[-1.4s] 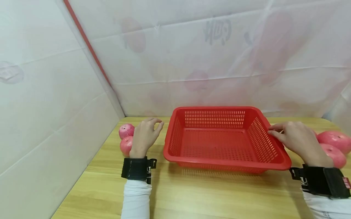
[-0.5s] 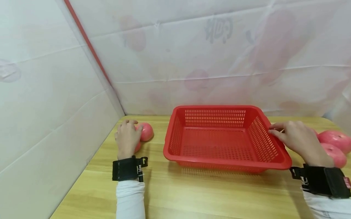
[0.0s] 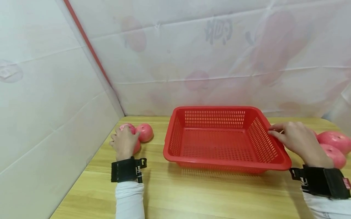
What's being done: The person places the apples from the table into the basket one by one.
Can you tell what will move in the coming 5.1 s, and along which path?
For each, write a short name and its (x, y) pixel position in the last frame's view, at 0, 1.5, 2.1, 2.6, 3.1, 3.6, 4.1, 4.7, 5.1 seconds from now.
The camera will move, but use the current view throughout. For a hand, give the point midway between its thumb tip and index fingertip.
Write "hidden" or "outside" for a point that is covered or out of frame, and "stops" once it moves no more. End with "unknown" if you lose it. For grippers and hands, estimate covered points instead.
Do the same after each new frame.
pink-red apple: (132, 145) (132, 145) (131, 144) (132, 144) (131, 141) (131, 137) (132, 134) (135, 131) (141, 128)
left hand: (134, 132) (139, 141) (137, 142) (138, 143) (138, 142) (138, 136) (139, 133) (141, 129) (147, 126)

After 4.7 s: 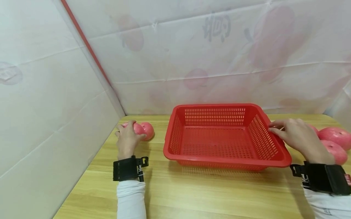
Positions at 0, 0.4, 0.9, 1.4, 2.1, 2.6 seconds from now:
pink-red apple: (135, 131) (141, 127) (149, 120) (156, 116) (162, 112) (168, 107)
left hand: (141, 129) (147, 125) (156, 118) (162, 116) (168, 110) (176, 106)

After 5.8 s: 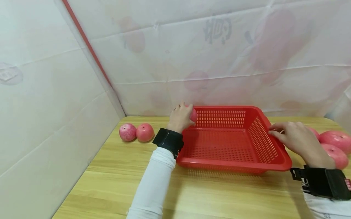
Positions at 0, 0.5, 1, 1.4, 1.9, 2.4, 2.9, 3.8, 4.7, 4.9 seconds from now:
pink-red apple: (189, 116) (189, 118) (190, 121) (190, 122) (190, 126) (190, 128) stops
left hand: (197, 116) (197, 118) (197, 120) (197, 121) (198, 125) (198, 127) (197, 128) (198, 124) (199, 124) (198, 120)

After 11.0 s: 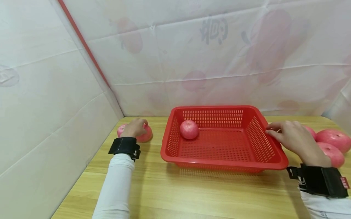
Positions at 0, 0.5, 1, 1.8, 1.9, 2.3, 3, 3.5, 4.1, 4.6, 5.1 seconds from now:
pink-red apple: (144, 133) (144, 133) (145, 135) (148, 137) (149, 137) (148, 137) (148, 131) (150, 129) (151, 123) (151, 121) (152, 117)
left hand: (148, 128) (148, 129) (150, 131) (155, 138) (156, 138) (156, 138) (155, 132) (156, 129) (156, 124) (156, 121) (157, 117)

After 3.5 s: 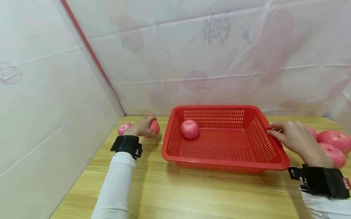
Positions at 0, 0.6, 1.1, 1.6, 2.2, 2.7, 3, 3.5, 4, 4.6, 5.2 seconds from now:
pink-red apple: (151, 128) (152, 122) (152, 121) (153, 117) (157, 113) (160, 111) (161, 109) (166, 107) (171, 107) (175, 107) (178, 107)
left hand: (157, 128) (157, 123) (157, 121) (158, 116) (161, 113) (164, 111) (165, 109) (170, 106) (175, 106) (180, 107) (183, 106)

